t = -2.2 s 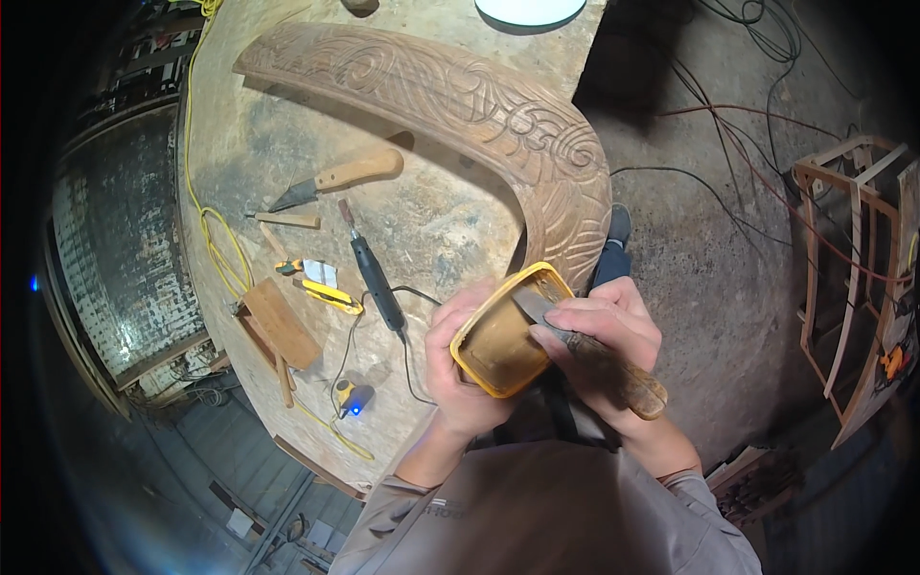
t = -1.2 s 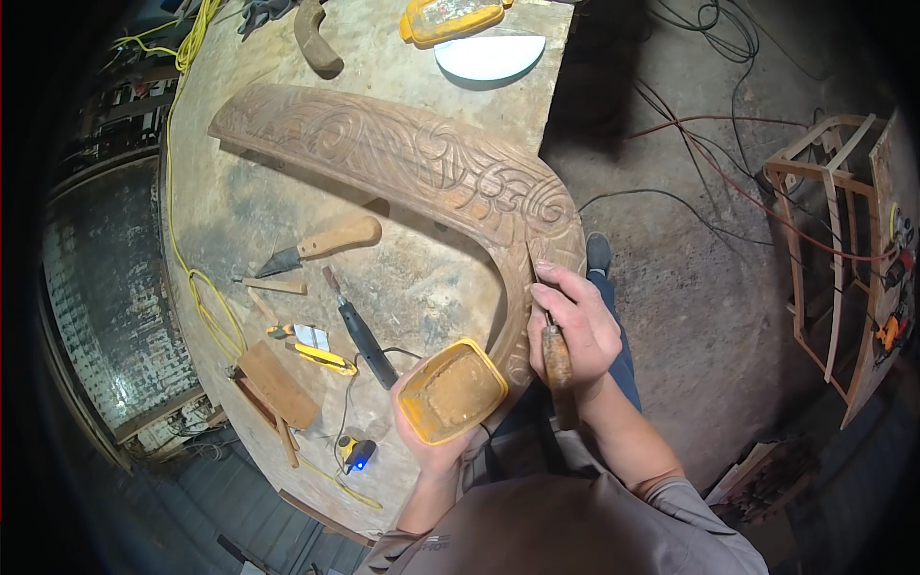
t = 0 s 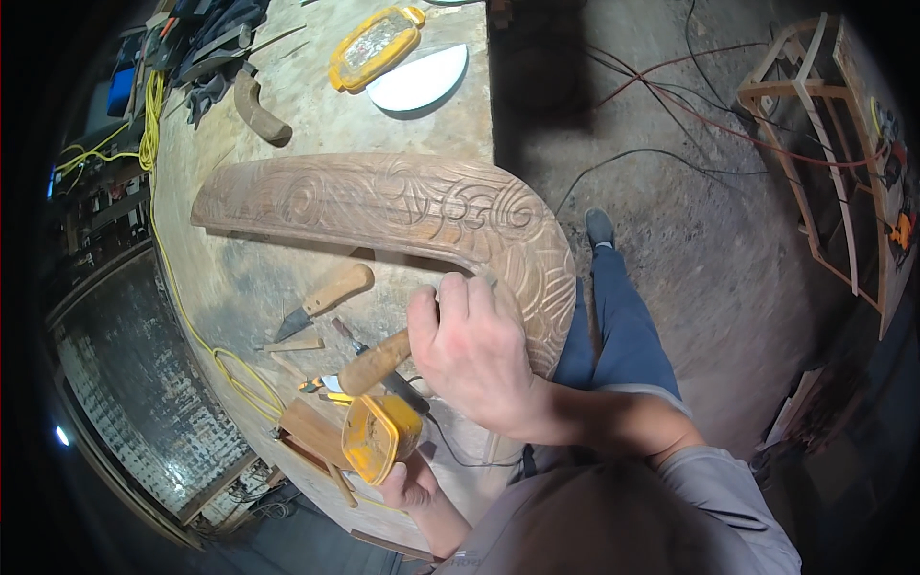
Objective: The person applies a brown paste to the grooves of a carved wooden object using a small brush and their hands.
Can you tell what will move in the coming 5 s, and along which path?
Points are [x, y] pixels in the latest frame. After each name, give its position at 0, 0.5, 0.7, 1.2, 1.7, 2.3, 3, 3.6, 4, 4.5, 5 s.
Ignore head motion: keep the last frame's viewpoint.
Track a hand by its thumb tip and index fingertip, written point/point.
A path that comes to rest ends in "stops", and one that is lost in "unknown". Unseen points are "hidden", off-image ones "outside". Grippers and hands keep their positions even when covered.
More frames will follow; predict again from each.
yellow tub of brown paste: [379, 436] [380, 430] [382, 429] [421, 424] [493, 417] [485, 419] [481, 421] [478, 423] [478, 423] [479, 423] [470, 396]
narrow putty knife with worn wooden handle: [402, 346] [403, 318] [404, 316] [546, 359] [554, 351] [534, 346] [536, 351] [549, 358] [555, 333] [551, 327] [641, 383]
left hand: [400, 471]/[363, 428] [397, 464]/[363, 422] [398, 463]/[364, 422] [433, 463]/[396, 413] [519, 439]/[464, 391] [513, 444]/[455, 393] [504, 448]/[451, 397] [500, 452]/[449, 397] unknown
right hand: [435, 322]/[436, 303] [436, 299]/[440, 294] [434, 296]/[441, 290] [507, 348]/[496, 324] [529, 300]/[521, 294] [523, 311]/[510, 298] [521, 315]/[508, 306] [526, 320]/[520, 310] [539, 303]/[527, 292] [540, 307]/[526, 297] [566, 353]/[568, 349]

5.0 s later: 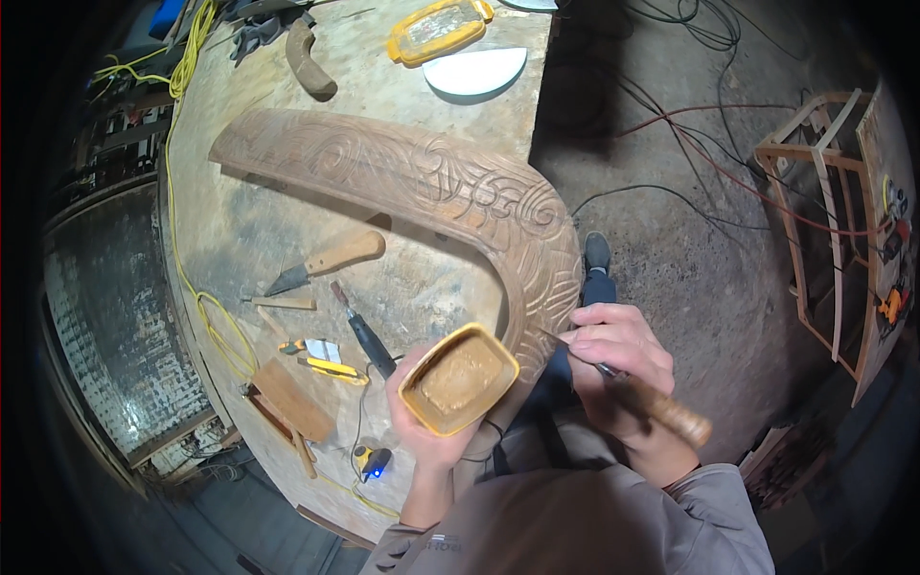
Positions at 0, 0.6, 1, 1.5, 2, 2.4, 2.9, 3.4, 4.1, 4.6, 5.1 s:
yellow tub of brown paste: [459, 379] [504, 373] [477, 378] [477, 399] [477, 400] [477, 401] [470, 397] [481, 388] [463, 401] [459, 397] [458, 395]
narrow putty knife with worn wooden handle: [632, 387] [589, 385] [645, 420] [595, 313] [584, 314] [586, 314] [586, 297] [578, 435] [573, 301] stops
left hand: [485, 400]/[419, 355] [537, 396]/[472, 353] [511, 402]/[443, 357] [505, 430]/[441, 372] [504, 430]/[444, 374] [506, 431]/[444, 373] [501, 423]/[440, 366] [506, 399]/[444, 367] [500, 435]/[439, 383] [488, 419]/[427, 380] [490, 420]/[427, 378]
right hand: [565, 349]/[571, 342] [542, 362]/[539, 355] [583, 371]/[590, 362] [549, 297]/[572, 277] [545, 288]/[563, 276] [554, 288]/[564, 276] [554, 275]/[565, 267] [548, 410]/[557, 408] [558, 266]/[560, 247] stops

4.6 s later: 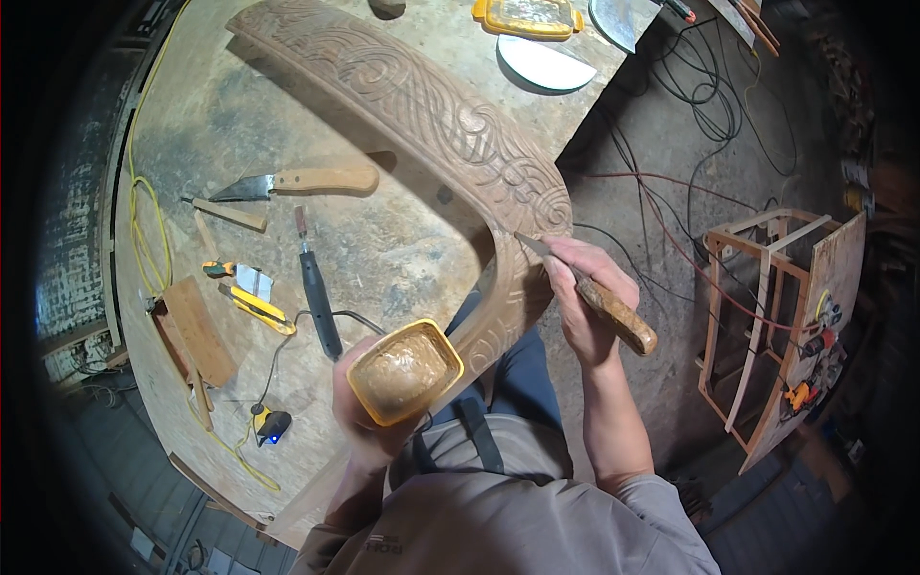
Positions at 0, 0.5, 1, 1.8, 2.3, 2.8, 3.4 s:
yellow tub of brown paste: [405, 372] [403, 370] [420, 355] [326, 385] [347, 338] [498, 370] [509, 366]
narrow putty knife with worn wooden handle: [585, 287] [580, 295] [574, 403] [204, 93] stops
yellow plastic lid: [528, 16] [528, 16] [528, 16] [528, 16] [522, 7] [522, 338] [538, 340]
left hand: [430, 403]/[375, 346] [432, 405]/[374, 343] [446, 379]/[386, 326] [352, 414]/[293, 367] [354, 371]/[317, 318] [534, 386]/[450, 321] [556, 391]/[441, 307]
right hand: [558, 261]/[562, 247] [550, 265]/[555, 253] [512, 374]/[521, 360] [322, 107]/[331, 106] [547, 33]/outside [553, 388]/[504, 325] [578, 380]/[523, 326]

